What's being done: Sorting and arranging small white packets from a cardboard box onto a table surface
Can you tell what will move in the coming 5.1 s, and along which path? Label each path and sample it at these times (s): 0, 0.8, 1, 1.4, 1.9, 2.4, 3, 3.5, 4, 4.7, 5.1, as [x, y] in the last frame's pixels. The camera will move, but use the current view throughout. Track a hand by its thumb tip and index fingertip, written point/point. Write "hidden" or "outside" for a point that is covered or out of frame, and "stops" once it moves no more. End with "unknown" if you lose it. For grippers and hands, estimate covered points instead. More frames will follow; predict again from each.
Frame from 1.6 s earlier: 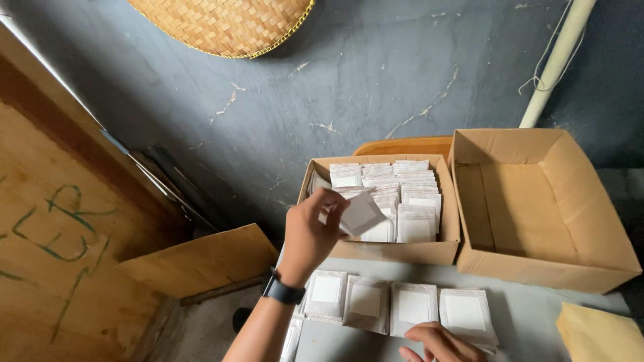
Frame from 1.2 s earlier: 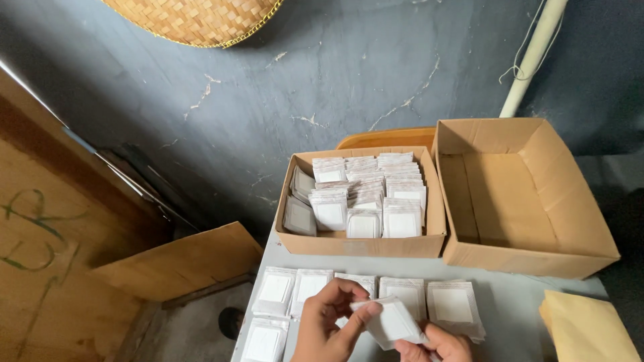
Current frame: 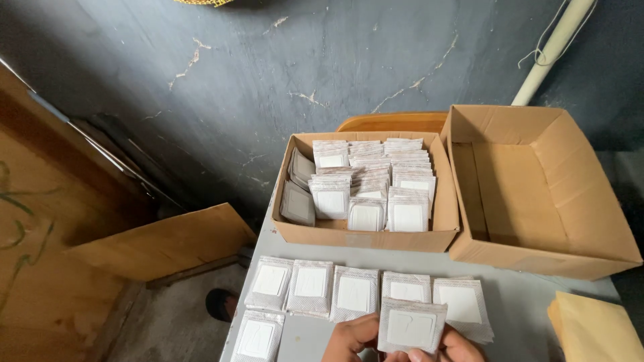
small white packet: [411, 327] [394, 325] [394, 328] [402, 336] [409, 345] [399, 335] [404, 346] [392, 323] [392, 322] [410, 310] [413, 319]
left hand: [408, 349]/[409, 344] [406, 344]/[410, 336] [409, 351]/[403, 331] outside/[423, 347] outside/[422, 353] outside/[411, 356] outside [407, 347]/[404, 325] [404, 346]/[384, 314] [403, 344]/[389, 327] [403, 338]/[393, 346]
right hand: [414, 354]/[407, 323] [414, 354]/[411, 346] [414, 355]/[414, 351] [421, 357]/[411, 320] [435, 342]/[433, 332] outside/[403, 330] [429, 341]/[435, 347] [413, 347]/[418, 354] [413, 342]/[415, 349] [436, 331]/[435, 343] [424, 336]/[416, 324]

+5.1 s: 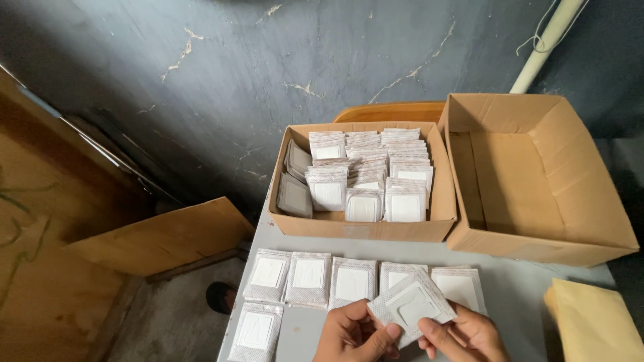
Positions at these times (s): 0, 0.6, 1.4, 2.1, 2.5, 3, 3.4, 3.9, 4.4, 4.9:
small white packet: [412, 308] [420, 323] [407, 347] [400, 353] [402, 354] [398, 353] [406, 346] [442, 328] [423, 342] [416, 345]
left hand: [402, 327]/[392, 334] [391, 319]/[390, 346] [405, 335]/[401, 334] [391, 328]/[391, 334] [396, 332]/[396, 329] [392, 322]/[388, 328] [376, 307]/[376, 315] outside outside outside/[381, 357]
right hand: [423, 324]/[415, 313] [430, 325]/[419, 306] [414, 337]/[414, 338] [407, 349]/[419, 358] [408, 348]/[408, 352] [410, 347]/[416, 356] [423, 337]/[423, 342] [463, 311]/[446, 324] [446, 348]/[441, 340] [432, 337]/[422, 340]

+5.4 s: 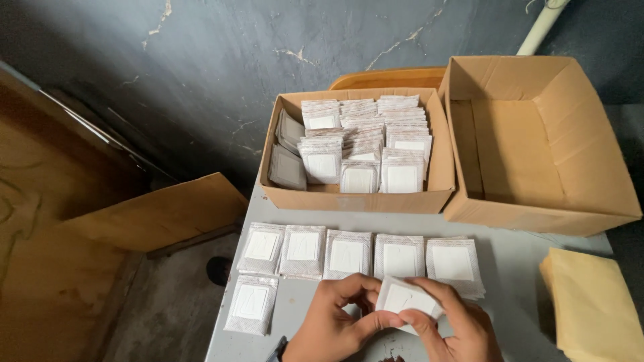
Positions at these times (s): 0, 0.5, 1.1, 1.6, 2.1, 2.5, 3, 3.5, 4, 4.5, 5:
small white packet: [406, 304] [317, 314] [299, 315] [298, 305] stops
small white packet: [321, 166] [321, 166] [321, 166] [321, 166] [321, 166] [321, 166] [321, 166] [328, 167] [380, 209] [422, 257] [434, 260]
left hand: [403, 318]/[394, 302] [301, 333]/[276, 309] [313, 332]/[310, 316] [322, 327]/[307, 305] [321, 323]/[306, 304] [321, 322]/[298, 310] [315, 199]/[321, 190] [311, 156]/[321, 160] [361, 187]/[366, 189] [421, 287]/[412, 270] [406, 272]/[402, 276]
right hand: [408, 311]/[415, 282] [397, 317]/[406, 275] [398, 308]/[394, 288] [395, 307]/[389, 294] [396, 303]/[391, 295] [395, 302]/[391, 294] [440, 306]/[390, 300] [431, 299]/[395, 292] [409, 300]/[409, 266] [425, 281]/[413, 276] [432, 277]/[421, 271]

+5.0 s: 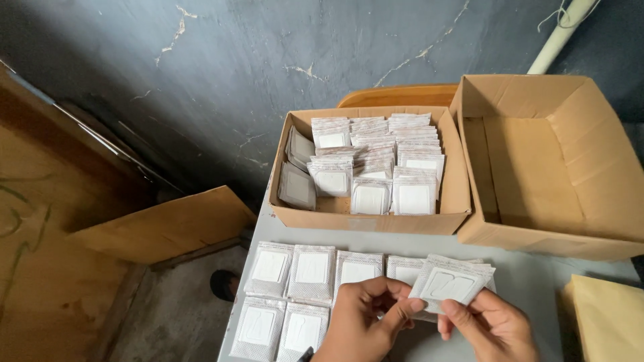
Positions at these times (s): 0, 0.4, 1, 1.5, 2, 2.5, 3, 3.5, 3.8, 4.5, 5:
small white packet: [449, 286] [422, 290] [439, 304] [443, 313] [449, 329] [450, 342] [406, 308] [401, 308] [405, 313] [430, 310] [382, 291]
left hand: [421, 300]/[416, 305] [423, 302]/[416, 315] [448, 331]/[453, 323] [435, 326]/[430, 354] [439, 328]/[423, 354] [447, 334]/[414, 359] [396, 284]/[377, 315] [390, 281]/[376, 316] [394, 285]/[382, 319] [425, 308]/[429, 320] [376, 287]/[371, 280]
right hand: [446, 304]/[434, 296] [431, 319]/[436, 336] [451, 315]/[438, 300] [450, 319]/[430, 311] [461, 314]/[440, 325] [461, 314]/[436, 333] [421, 337]/[428, 348] [420, 339]/[435, 344] [421, 348]/[410, 323] [433, 328]/[438, 359] [440, 320]/[437, 340]

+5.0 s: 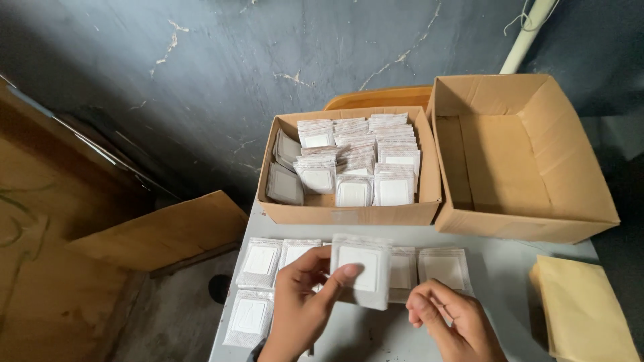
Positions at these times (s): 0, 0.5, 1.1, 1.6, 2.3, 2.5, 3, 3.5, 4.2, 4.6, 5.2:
small white packet: [360, 270] [339, 333] [339, 324] [339, 323] [341, 331] stops
small white packet: [317, 180] [317, 180] [317, 180] [317, 180] [317, 180] [324, 178] [327, 164] [398, 285] [402, 342] [403, 336] [395, 353]
left hand: [355, 267]/[352, 262] [336, 327]/[315, 311] [366, 351]/[350, 335] [365, 350]/[350, 334] [311, 189]/[325, 183] [314, 176]/[320, 165] [308, 162]/[310, 162] [388, 266]/[385, 266] [335, 244]/[332, 240] [339, 245]/[334, 242] [342, 247]/[339, 242]
right hand: [417, 298]/[415, 318] [410, 300]/[412, 313] [402, 305]/[408, 313] [399, 308]/[405, 314] [409, 302]/[402, 296] [407, 302]/[403, 299] [405, 303]/[404, 298] [407, 315]/[397, 292] [420, 349]/[435, 350] [423, 344]/[442, 345] outside/[430, 358]

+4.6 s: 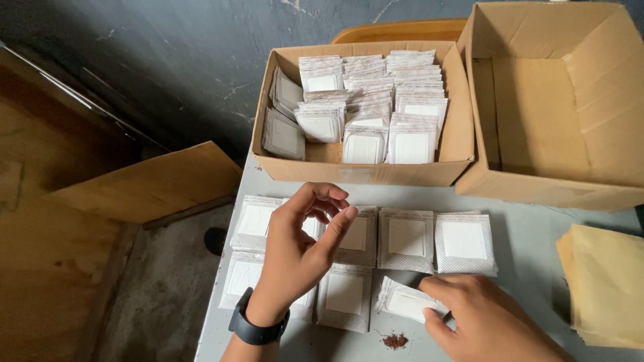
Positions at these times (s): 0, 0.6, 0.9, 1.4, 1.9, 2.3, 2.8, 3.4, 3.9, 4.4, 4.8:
small white packet: [410, 302] [401, 319] [399, 337] [397, 336] [400, 324] [406, 311] [407, 289] [441, 245] [439, 241] [429, 241] [428, 245]
left hand: [351, 209]/[345, 205] [354, 211]/[350, 205] [358, 211]/[354, 207] [361, 212]/[356, 210] [362, 214]/[357, 213] [362, 214]/[357, 212] [375, 232]/[393, 240] [413, 250]/[406, 255] [427, 272]/[412, 273] [418, 267]/[407, 268] [424, 270]/[411, 279]
right hand: [432, 311]/[453, 313] [425, 331]/[440, 326] [423, 345]/[441, 338] [417, 344]/[436, 340] [422, 334]/[434, 332] [426, 328]/[442, 325] [420, 302]/[425, 310] [450, 260]/[436, 269] [446, 259]/[429, 260] [431, 269]/[422, 274] [425, 275]/[416, 270]

